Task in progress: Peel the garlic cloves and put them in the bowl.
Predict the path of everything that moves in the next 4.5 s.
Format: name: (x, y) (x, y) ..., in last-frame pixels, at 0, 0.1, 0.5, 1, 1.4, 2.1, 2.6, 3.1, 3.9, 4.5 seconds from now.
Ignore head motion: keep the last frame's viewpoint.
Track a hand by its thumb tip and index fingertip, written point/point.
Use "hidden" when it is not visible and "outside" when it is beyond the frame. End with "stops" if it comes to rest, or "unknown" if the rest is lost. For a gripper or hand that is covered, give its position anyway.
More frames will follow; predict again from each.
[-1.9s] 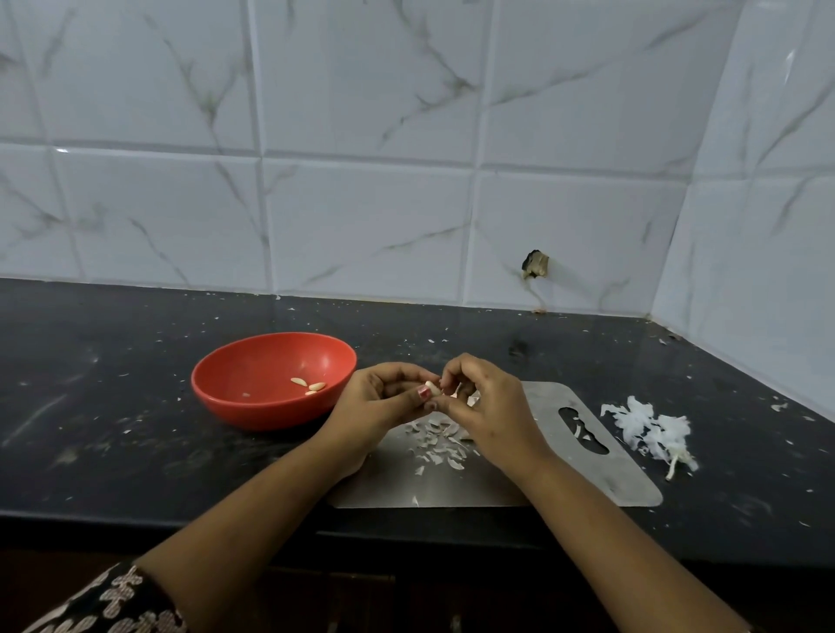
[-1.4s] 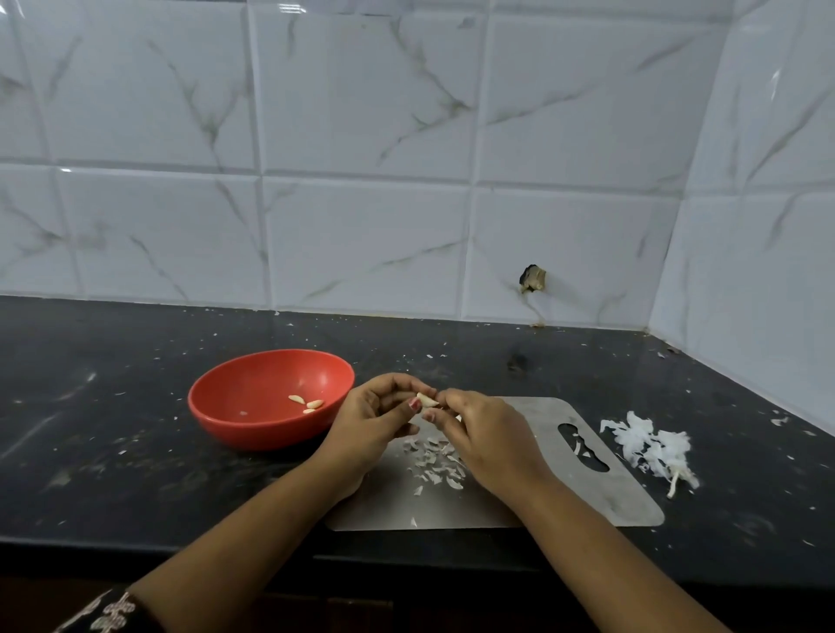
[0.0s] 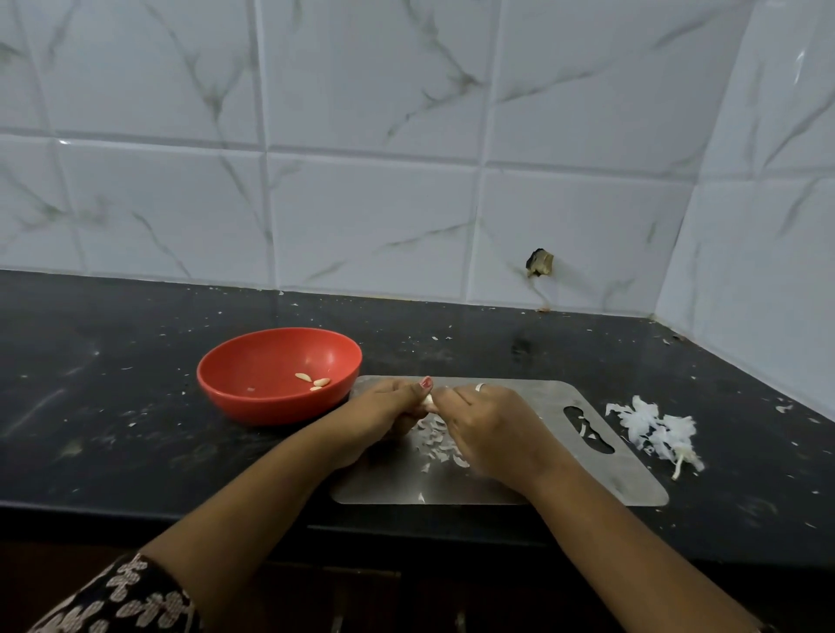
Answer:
garlic clove: (428, 401) (431, 401) (436, 386) (441, 383) (441, 384) hidden hidden (440, 389) stops
left hand: (433, 379)/(417, 412) (433, 379)/(428, 422) (439, 376)/(428, 405) (443, 384)/(434, 397) (433, 382)/(431, 400) (434, 389)/(427, 412) (436, 391)/(427, 413) (434, 380)/(440, 391) (434, 387)/(441, 375) (430, 389)/(442, 374)
right hand: (449, 410)/(443, 412) (440, 404)/(441, 415) (442, 381)/(443, 413) (448, 371)/(450, 404) (450, 378)/(443, 401) (437, 397)/(439, 404) (448, 408)/(447, 415) (449, 385)/(436, 397) (436, 392)/(440, 390) (433, 392)/(442, 390)

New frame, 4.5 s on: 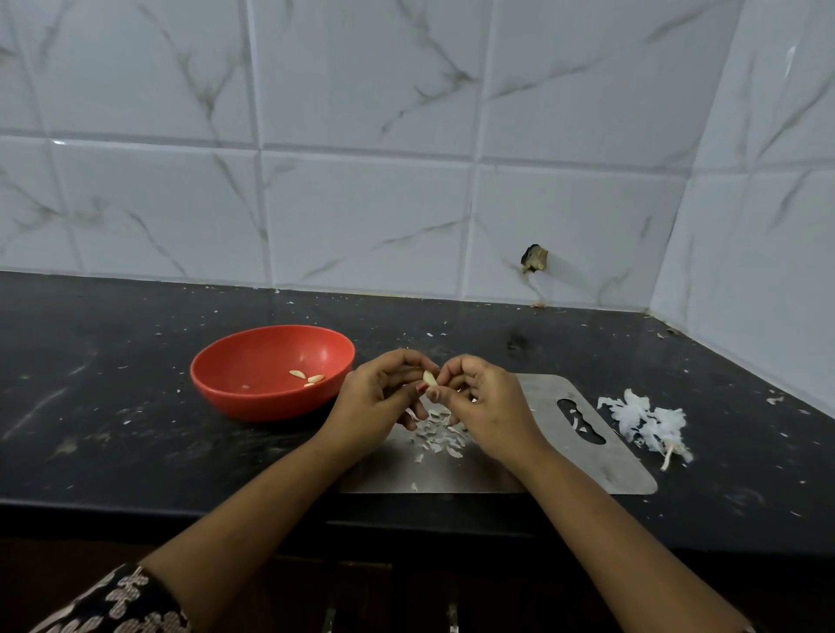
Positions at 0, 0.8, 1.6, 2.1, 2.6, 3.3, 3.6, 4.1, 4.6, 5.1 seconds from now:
left hand: (422, 384)/(434, 369) (427, 388)/(432, 378) (428, 389)/(433, 386) (419, 383)/(420, 383) stops

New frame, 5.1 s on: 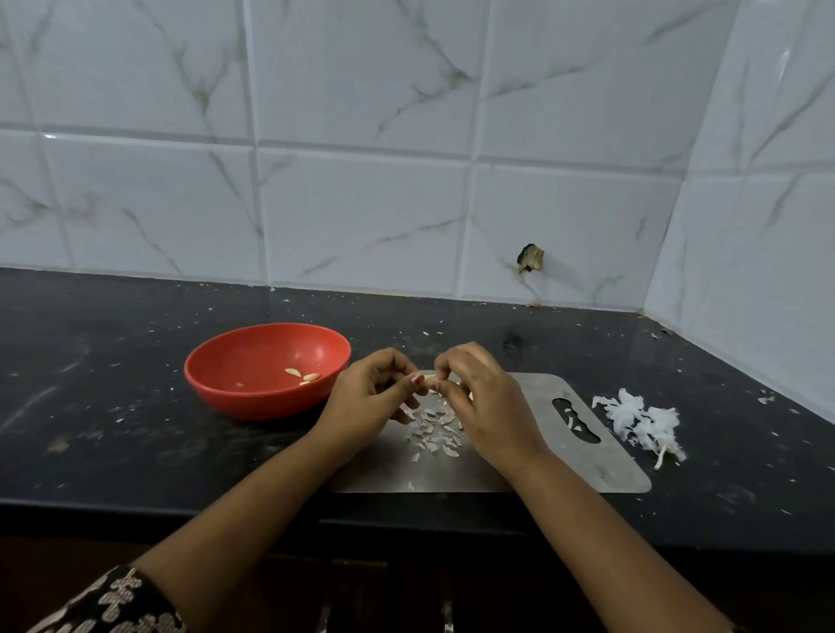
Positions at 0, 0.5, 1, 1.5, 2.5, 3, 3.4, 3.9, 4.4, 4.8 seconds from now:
left hand: (419, 375)/(418, 379) (423, 376)/(429, 369) (416, 375)/(425, 365) (418, 382)/(425, 375) (417, 383)/(424, 379) (416, 382)/(421, 379) (416, 382)/(413, 383) (409, 381)/(421, 381) (421, 378)/(427, 353) (416, 377)/(429, 363)
right hand: (432, 376)/(437, 382) (440, 373)/(439, 378) (437, 387)/(438, 382) (428, 383)/(429, 376) (422, 392)/(438, 394) (431, 377)/(422, 381) (438, 379)/(423, 378) (438, 382)/(422, 380) (428, 381)/(424, 369) (419, 386)/(430, 381)

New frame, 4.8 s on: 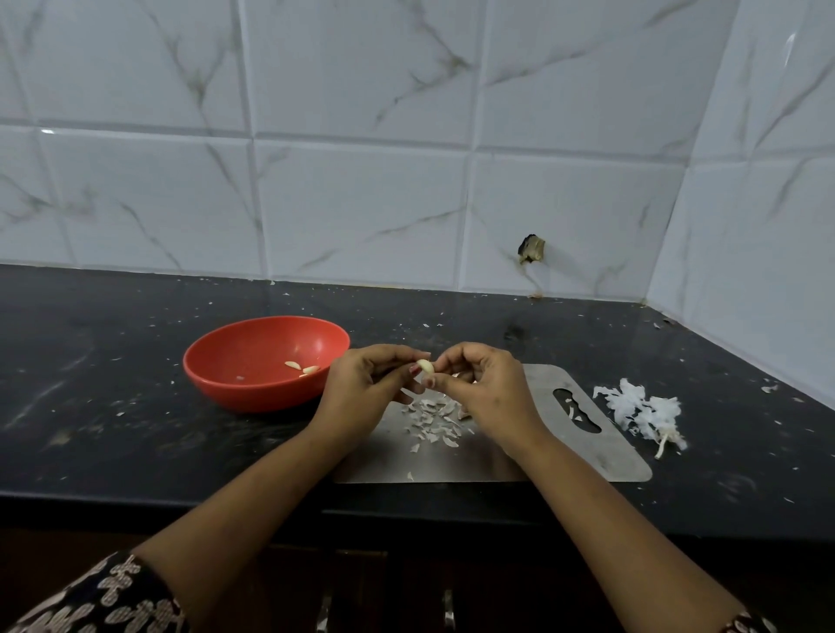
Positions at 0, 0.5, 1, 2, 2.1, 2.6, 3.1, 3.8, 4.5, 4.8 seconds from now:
left hand: (415, 368)/(428, 354) (415, 367)/(428, 356) (424, 376)/(426, 376) (423, 376)/(424, 369) (421, 375)/(421, 369) (419, 371)/(414, 368) (419, 375)/(411, 378) (420, 371)/(429, 358) stops
right hand: (418, 377)/(429, 372) (418, 376)/(427, 381) (429, 381)/(417, 363) (431, 379)/(422, 376) (433, 376)/(426, 373) (429, 376)/(419, 376) (430, 382)/(420, 384) (430, 378)/(422, 387) (431, 378)/(424, 389) (436, 371)/(426, 381)

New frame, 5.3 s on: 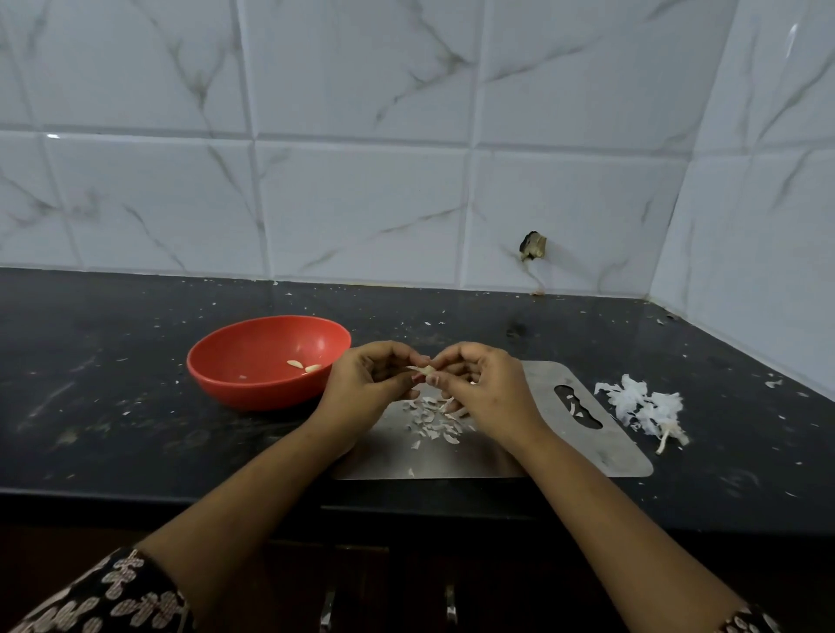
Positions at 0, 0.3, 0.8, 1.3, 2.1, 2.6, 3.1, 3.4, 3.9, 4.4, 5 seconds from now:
garlic clove: (425, 371) (425, 372) (424, 373) (421, 368) (424, 373) (424, 375) (419, 373) (416, 368) (408, 360) (318, 329) hidden
left hand: (419, 376)/(426, 362) (421, 376)/(424, 347) (420, 375)/(428, 359) (419, 370)/(423, 352) (420, 375)/(411, 359) (416, 371)/(414, 356) (405, 365)/(397, 348) (402, 362)/(393, 343) (399, 361)/(387, 343) (305, 330)/(302, 309) (276, 346)/(281, 335)
right hand: (428, 376)/(429, 369) (422, 379)/(433, 374) (423, 381)/(430, 381) (424, 376)/(427, 367) (436, 374)/(436, 375) (431, 378)/(435, 382) (433, 373)/(435, 375) (442, 367)/(446, 368) (448, 370)/(440, 366) (468, 384)/(448, 384) (465, 402)/(445, 403)

